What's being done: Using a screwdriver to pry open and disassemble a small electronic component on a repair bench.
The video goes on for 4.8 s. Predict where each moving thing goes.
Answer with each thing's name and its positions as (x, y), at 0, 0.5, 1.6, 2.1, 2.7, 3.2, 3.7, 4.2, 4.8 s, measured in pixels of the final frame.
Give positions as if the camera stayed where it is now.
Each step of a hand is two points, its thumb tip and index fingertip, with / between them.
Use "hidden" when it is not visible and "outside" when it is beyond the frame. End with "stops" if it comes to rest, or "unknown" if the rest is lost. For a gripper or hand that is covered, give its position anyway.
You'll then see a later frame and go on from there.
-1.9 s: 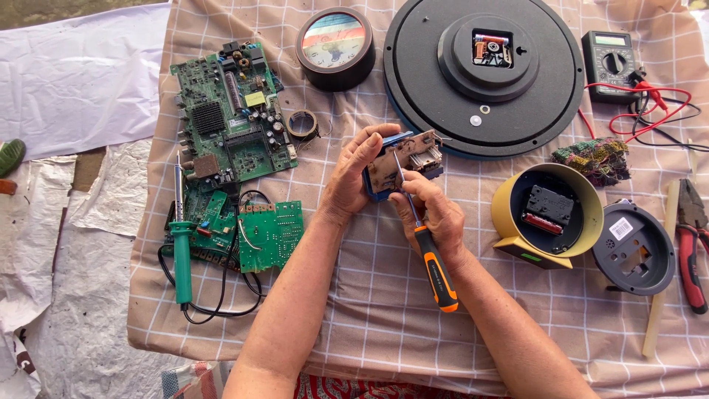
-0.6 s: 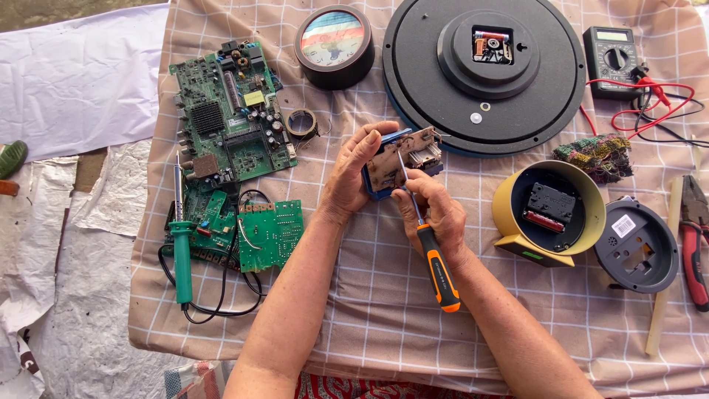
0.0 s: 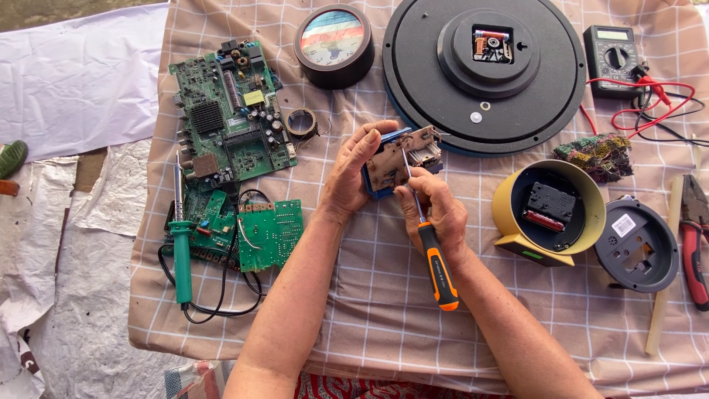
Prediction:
orange and black screwdriver: (431, 242) (429, 242) (428, 243) (428, 243) (427, 247) (424, 246) (422, 248) stops
right hand: (401, 190)/(413, 185) (400, 191)/(413, 186) (400, 191)/(413, 187) (398, 192)/(410, 187) (394, 197)/(405, 189) (387, 199)/(399, 190) (384, 203)/(394, 192) (378, 207)/(387, 195) (378, 207)/(388, 195)

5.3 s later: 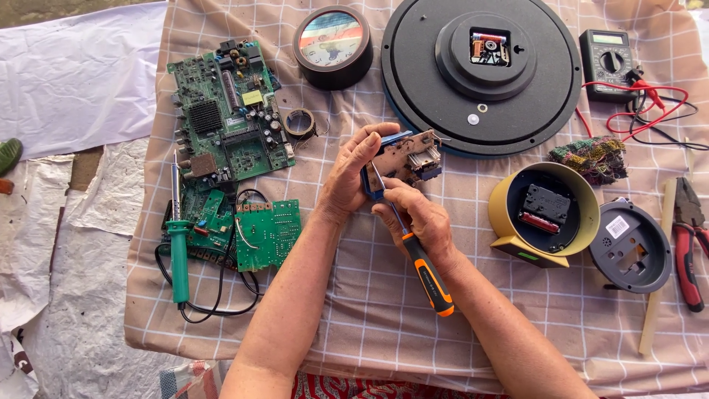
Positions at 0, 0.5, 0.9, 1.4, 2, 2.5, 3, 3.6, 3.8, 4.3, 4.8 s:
orange and black screwdriver: (417, 248) (418, 248) (421, 248) (420, 251) (493, 215) (488, 208) (467, 215) (513, 182) (525, 149) (487, 146) (490, 136)
left hand: (376, 136)/(393, 126) (375, 137)/(392, 128) (376, 136)/(393, 127) (377, 138)/(394, 128) (373, 131)/(391, 123) (374, 131)/(392, 122) (365, 126)/(380, 118) (365, 126)/(380, 118) (368, 126)/(383, 118) (360, 127)/(380, 120) (362, 124)/(383, 116)
right hand: (376, 207)/(385, 194) (378, 206)/(388, 193) (383, 205)/(392, 193) (378, 208)/(388, 195) (453, 182)/(437, 194) (458, 162)/(465, 161) (441, 170)/(464, 163) (482, 150)/(472, 163) (488, 154)/(486, 151) (469, 152)/(461, 151) (470, 144)/(459, 147)

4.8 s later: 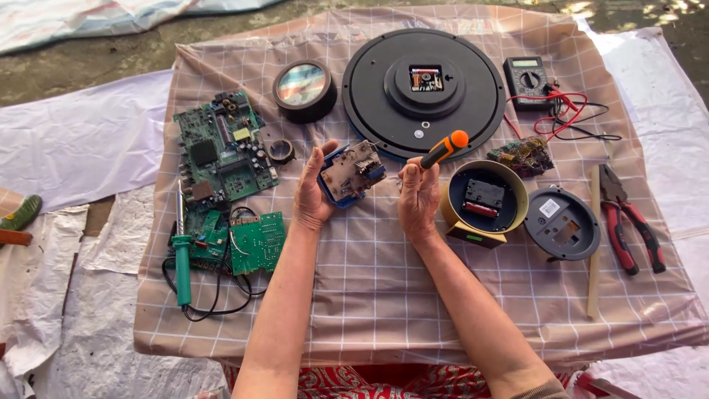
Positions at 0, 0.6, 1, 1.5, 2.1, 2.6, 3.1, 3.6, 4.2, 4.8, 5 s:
orange and black screwdriver: (433, 156) (435, 162) (444, 165) (444, 168) (439, 157) (449, 159) (434, 216) (384, 235) stops
right hand: (416, 164)/(408, 167) (417, 171)/(407, 169) (419, 171)/(407, 170) (422, 173)/(409, 174) (411, 171)/(409, 164) (412, 169)/(449, 146) (403, 200)/(425, 195) (364, 234)/(377, 217) (356, 236)/(372, 216) stops

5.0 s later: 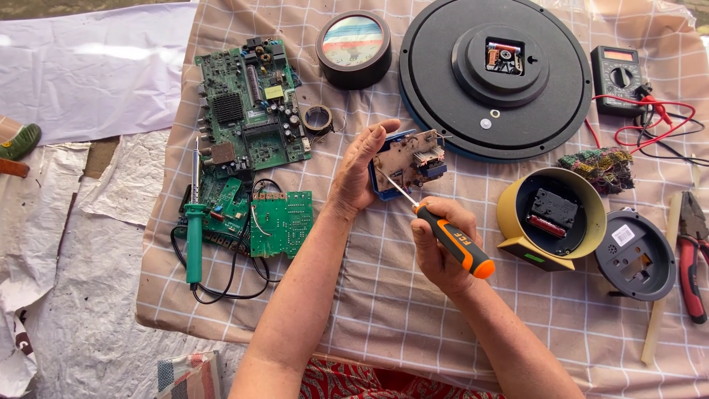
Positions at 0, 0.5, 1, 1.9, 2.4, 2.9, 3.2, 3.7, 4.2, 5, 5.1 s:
orange and black screwdriver: (441, 228) (441, 228) (442, 227) (450, 224) (445, 225) (452, 221) stops
right hand: (416, 222)/(431, 207) (416, 221)/(430, 205) (416, 221)/(431, 205) (426, 217)/(439, 204) (423, 218)/(437, 204) (428, 215)/(441, 203) (430, 214)/(442, 203) (424, 215)/(436, 205) (430, 215)/(440, 204) stops

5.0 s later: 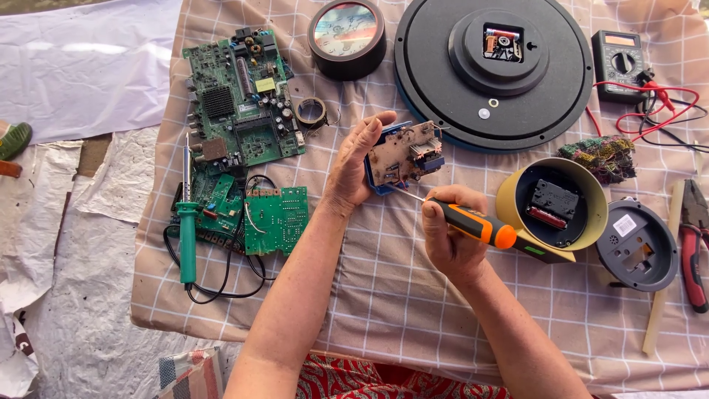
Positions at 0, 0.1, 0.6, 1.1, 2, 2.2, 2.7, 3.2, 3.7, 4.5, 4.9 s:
orange and black screwdriver: (453, 215) (454, 215) (455, 214) (453, 214) (468, 206) (463, 209) (459, 213) (465, 213) (467, 212) (467, 213) (462, 216)
right hand: (426, 204)/(438, 196) (428, 204)/(440, 195) (429, 203)/(441, 193) (430, 202)/(440, 195) (444, 193)/(450, 191) (440, 196)/(441, 197) (440, 197)/(447, 192) (440, 198)/(448, 191) (439, 200)/(447, 190) stops

